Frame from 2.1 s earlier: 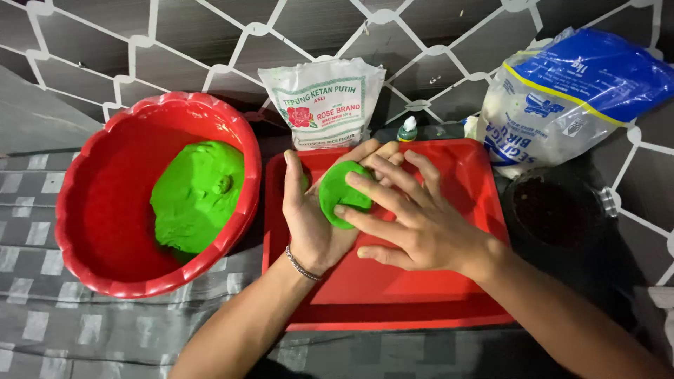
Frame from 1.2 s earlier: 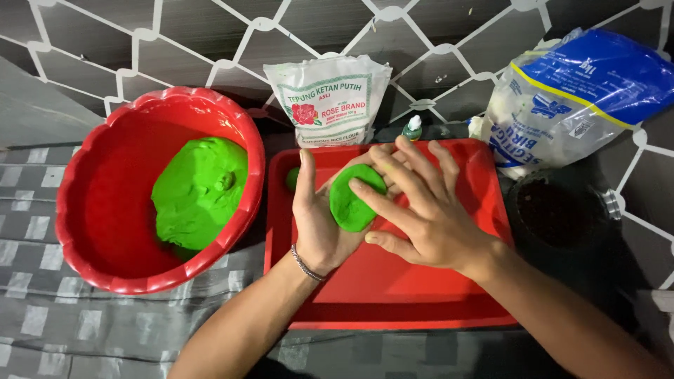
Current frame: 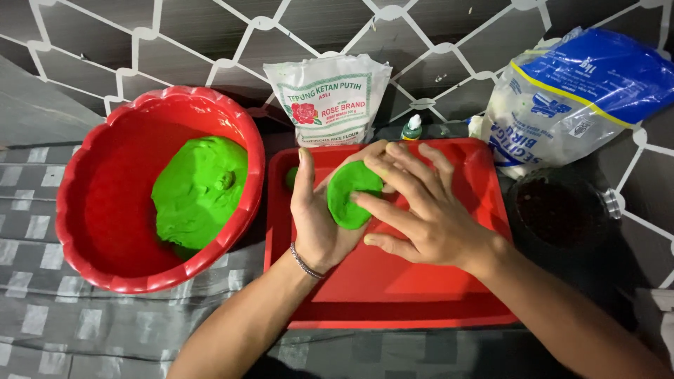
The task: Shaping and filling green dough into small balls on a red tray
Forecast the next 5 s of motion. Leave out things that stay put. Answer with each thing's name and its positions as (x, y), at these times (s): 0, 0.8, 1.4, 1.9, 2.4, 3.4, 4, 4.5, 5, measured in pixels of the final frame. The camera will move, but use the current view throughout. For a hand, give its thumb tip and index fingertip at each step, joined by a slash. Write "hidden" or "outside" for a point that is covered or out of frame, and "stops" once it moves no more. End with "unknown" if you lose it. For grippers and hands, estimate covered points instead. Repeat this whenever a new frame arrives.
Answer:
right hand: (365, 239)/(356, 196) (361, 254)/(345, 219) (379, 208)/(378, 184) (377, 227)/(370, 169) (365, 251)/(349, 202) (363, 241)/(355, 194) (363, 228)/(358, 180) (370, 236)/(364, 189) (366, 254)/(345, 208)

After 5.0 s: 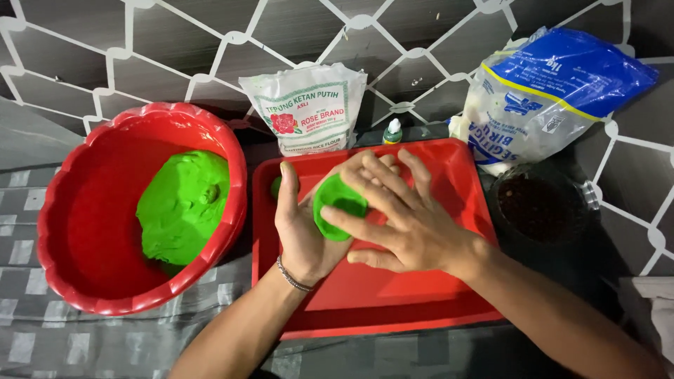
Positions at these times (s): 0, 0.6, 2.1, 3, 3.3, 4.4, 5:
right hand: (350, 261)/(326, 216) (358, 230)/(352, 187) (351, 258)/(334, 213) (352, 242)/(342, 210) (352, 256)/(334, 224) (345, 262)/(335, 227) (353, 235)/(346, 191)

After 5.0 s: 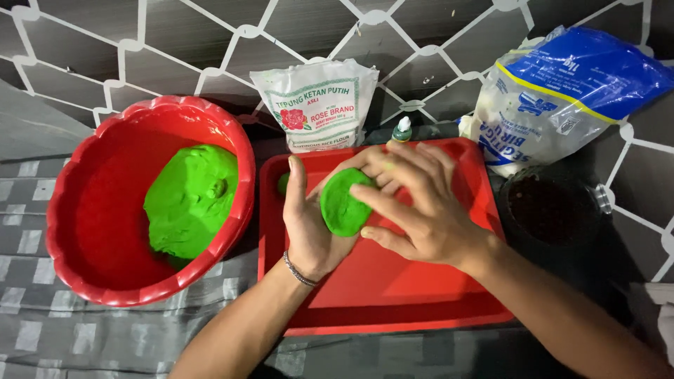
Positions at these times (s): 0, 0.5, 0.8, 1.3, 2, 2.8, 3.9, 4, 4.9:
right hand: (362, 233)/(355, 188) (359, 237)/(349, 193) (351, 252)/(336, 212) (369, 221)/(362, 176) (357, 257)/(334, 210) (367, 239)/(360, 211) (360, 246)/(348, 198) (358, 246)/(346, 205) (367, 232)/(365, 207)

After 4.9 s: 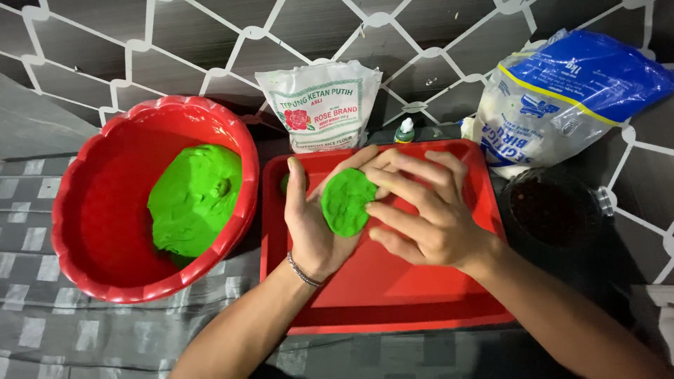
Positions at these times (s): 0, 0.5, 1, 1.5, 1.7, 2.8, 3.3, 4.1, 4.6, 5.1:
flattened piece of green dough: (349, 202) (348, 202) (351, 202) (351, 203) (354, 206) (342, 197) (341, 195) (343, 197) (344, 198) (359, 212)
left hand: (291, 161)/(374, 150) (292, 159)/(379, 151) (295, 159)/(380, 152) (297, 159)/(380, 152) (299, 161)/(385, 153) (280, 153)/(371, 140) (282, 151)/(371, 140) (286, 153)/(371, 143) (288, 152)/(375, 142) (314, 155)/(405, 165)
right hand: (370, 232)/(369, 207) (364, 256)/(351, 215) (365, 244)/(349, 202) (358, 250)/(347, 217) (364, 251)/(352, 216) (532, 191)/(546, 202) (525, 208)/(545, 205) (545, 194)/(547, 208) (549, 182)/(540, 194) (374, 220)/(360, 205)

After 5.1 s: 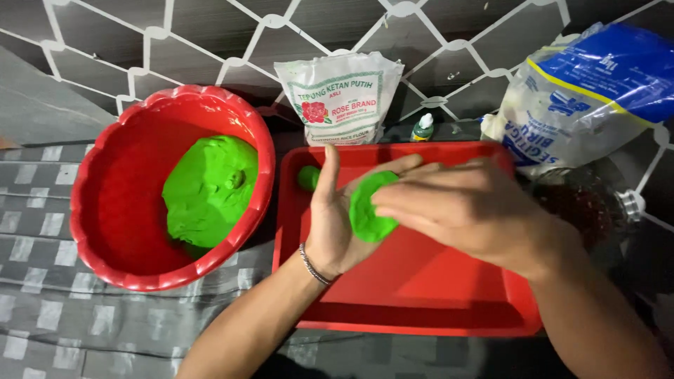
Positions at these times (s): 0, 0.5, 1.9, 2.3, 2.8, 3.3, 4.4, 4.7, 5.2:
single dark brown filling piece: hidden hidden hidden hidden hidden (485, 242) (391, 210) (369, 203) (367, 201)
left hand: (329, 147)/(422, 160) (331, 148)/(419, 163) (334, 149)/(418, 159) (334, 152)/(419, 159) (329, 149)/(415, 158) (315, 147)/(401, 146) (323, 146)/(407, 148) (316, 145)/(403, 145) (315, 143)/(401, 144)
right hand: (390, 214)/(377, 199) (379, 212)/(365, 189) (381, 224)/(380, 216) (382, 211)/(376, 214) (384, 205)/(370, 195) (467, 211)/(470, 214) (387, 201)/(391, 207) (455, 191)/(449, 178) (541, 192)/(541, 184)

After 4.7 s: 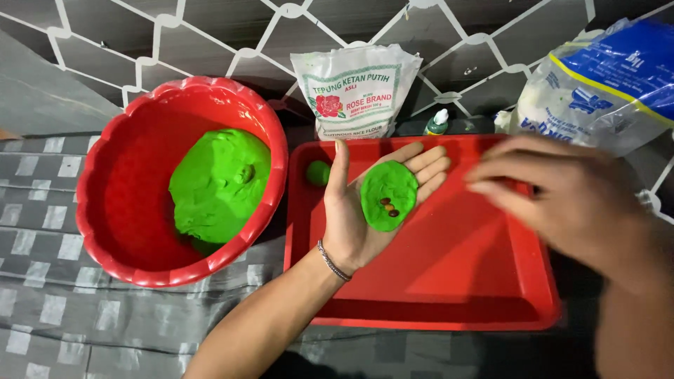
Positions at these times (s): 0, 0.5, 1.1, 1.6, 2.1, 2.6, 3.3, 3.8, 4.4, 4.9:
flattened piece of green dough: (389, 196) (389, 194) (392, 202) (393, 202) (395, 200) (390, 192) (404, 199) (399, 202) (392, 205) (390, 200)
left hand: (338, 141)/(424, 143) (337, 139)/(423, 142) (349, 144)/(434, 154) (347, 148)/(433, 154) (345, 148)/(434, 152) (344, 149)/(430, 153) (357, 151)/(432, 171) (354, 152)/(428, 149) (348, 150)/(416, 137) (344, 149)/(417, 135)
right hand: (478, 191)/(472, 177) (559, 194)/(558, 185) (399, 204)/(393, 204) (392, 227)/(388, 218) (394, 232)/(395, 216) (390, 204)/(400, 196) (420, 187)/(409, 161) (411, 198)/(401, 185) (408, 206)/(404, 190) (410, 198)/(399, 182)

